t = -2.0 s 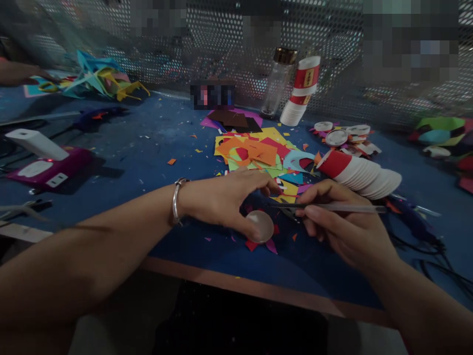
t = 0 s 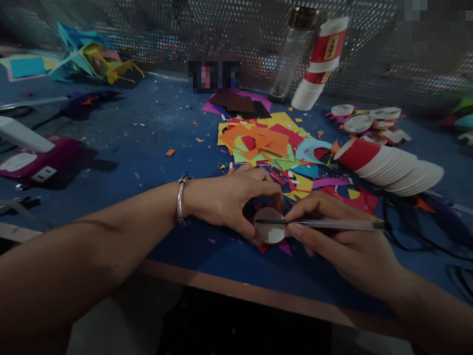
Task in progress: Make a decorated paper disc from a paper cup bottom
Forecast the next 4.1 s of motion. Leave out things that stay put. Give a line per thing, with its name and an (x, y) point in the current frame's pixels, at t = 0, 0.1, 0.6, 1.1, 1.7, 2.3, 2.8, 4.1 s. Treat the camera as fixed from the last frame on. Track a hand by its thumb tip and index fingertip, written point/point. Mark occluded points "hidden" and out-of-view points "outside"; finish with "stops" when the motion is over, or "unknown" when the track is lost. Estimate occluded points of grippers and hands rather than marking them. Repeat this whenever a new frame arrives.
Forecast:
clear pen with black tip: (321, 224) (326, 229) (332, 228) (346, 248) (324, 205) (327, 198) (346, 209) (342, 211)
right hand: (286, 223)/(287, 225) (286, 229)/(289, 236) (290, 221)/(287, 224) (297, 228)/(300, 240) (293, 220)/(299, 233) (286, 203)/(294, 212) (298, 206)/(303, 222) (300, 217)/(306, 230)

